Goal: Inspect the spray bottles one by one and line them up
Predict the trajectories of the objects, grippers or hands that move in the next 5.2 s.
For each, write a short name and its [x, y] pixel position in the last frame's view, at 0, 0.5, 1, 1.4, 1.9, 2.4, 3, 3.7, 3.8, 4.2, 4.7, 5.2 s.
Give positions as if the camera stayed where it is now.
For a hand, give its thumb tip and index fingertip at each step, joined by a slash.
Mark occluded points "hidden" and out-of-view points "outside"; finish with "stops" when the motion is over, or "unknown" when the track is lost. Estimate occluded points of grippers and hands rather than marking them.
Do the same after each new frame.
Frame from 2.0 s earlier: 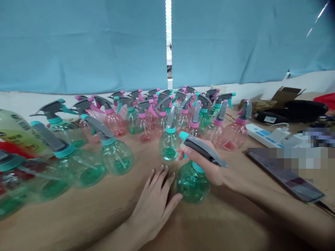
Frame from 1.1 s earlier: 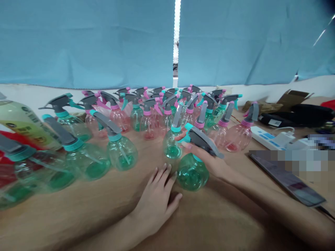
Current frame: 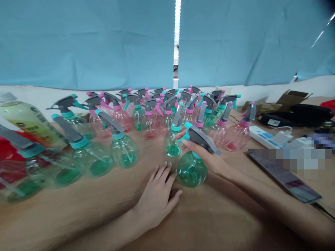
right hand: [185, 143]/[179, 139] [186, 140]/[186, 145] [187, 140]/[187, 146] [187, 144]/[183, 140] [187, 144]/[182, 137] [187, 145]/[182, 136] [188, 146]/[182, 139] [190, 147]/[189, 150] unknown

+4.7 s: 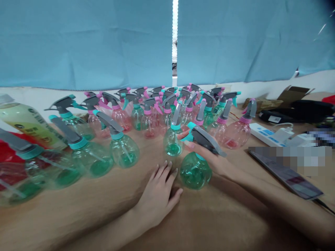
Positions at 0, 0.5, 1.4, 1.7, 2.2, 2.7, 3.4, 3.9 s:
right hand: [188, 144]/[183, 139] [188, 144]/[183, 139] [188, 144]/[183, 139] [187, 143]/[184, 140] [188, 143]/[189, 149] [187, 144]/[184, 140] stops

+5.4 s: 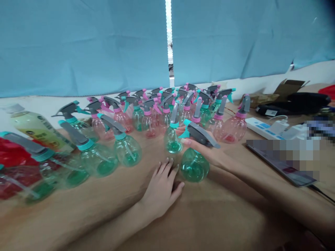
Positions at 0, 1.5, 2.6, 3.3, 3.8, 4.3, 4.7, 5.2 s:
green spray bottle with grey and teal trigger: [195, 158] [152, 144] [151, 138] stops
green spray bottle with grey and teal trigger: [173, 134] [173, 134] [173, 134] [180, 163] [207, 184] [214, 174] [206, 154] [194, 148]
left hand: [182, 184]/[178, 168] [154, 206]/[160, 191] [157, 198]/[160, 184] [178, 193]/[166, 165] [209, 203]/[193, 166] [208, 196]/[197, 165] [189, 182]/[186, 164] [185, 182]/[182, 167]
right hand: [183, 142]/[179, 133] [144, 143]/[152, 134] [172, 131]/[181, 121] [181, 167]/[180, 154] [194, 177]/[193, 149] [202, 156]/[196, 147] [192, 138]/[189, 136] [185, 133]/[181, 133]

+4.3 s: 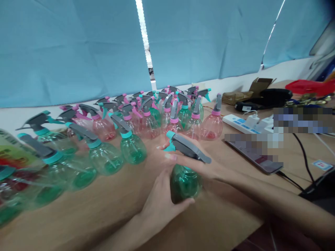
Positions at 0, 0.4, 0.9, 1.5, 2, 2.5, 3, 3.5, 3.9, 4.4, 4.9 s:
green spray bottle with grey and teal trigger: [186, 174] [174, 155] [162, 150] [162, 149] [165, 151] stops
left hand: [188, 197]/[177, 166] [171, 185]/[168, 167] [167, 186]/[164, 170] stops
right hand: [168, 159]/[165, 150] [164, 141]/[162, 140] [157, 137]/[156, 137] [160, 134]/[165, 142] [160, 138]/[157, 135] [161, 139]/[158, 135] [160, 138]/[162, 139] [161, 137]/[163, 140] [162, 138]/[157, 135] [162, 139]/[158, 136] [160, 139]/[163, 142]

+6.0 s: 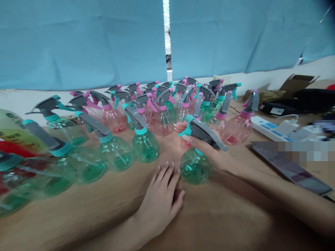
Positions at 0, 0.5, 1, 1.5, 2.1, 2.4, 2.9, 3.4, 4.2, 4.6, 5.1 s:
green spray bottle with grey and teal trigger: [196, 158] [196, 159] [197, 158] [197, 158] [200, 161] [202, 162] [199, 158] stops
right hand: [186, 139]/[184, 140] [186, 139]/[187, 142] [186, 139]/[181, 134] [185, 139]/[184, 137] [184, 143]/[186, 141] [188, 137]/[191, 146] [185, 138]/[183, 135] [186, 140]/[181, 133] [186, 140]/[180, 131] [186, 140]/[185, 138] [188, 136]/[191, 141]

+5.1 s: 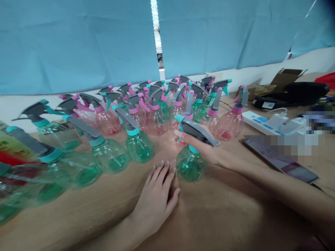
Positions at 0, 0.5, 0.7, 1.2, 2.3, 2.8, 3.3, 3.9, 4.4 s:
green spray bottle with grey and teal trigger: [191, 158] [191, 158] [190, 157] [190, 157] [189, 158] [189, 158] [189, 160] [190, 161] [173, 150]
left hand: [176, 190]/[175, 170] [176, 189]/[175, 170] [176, 189]/[174, 170] [176, 189]/[175, 171] [176, 189]/[175, 171] [176, 190]/[175, 170] [176, 191]/[174, 170] [176, 191]/[174, 172] [168, 198]/[168, 183]
right hand: [178, 135]/[183, 140] [177, 138]/[177, 139] [176, 139]/[172, 134] [176, 139]/[172, 135] [176, 139]/[173, 137] [176, 137]/[179, 139] [177, 140]/[176, 139] [187, 165]/[187, 135] [172, 156]/[178, 141]

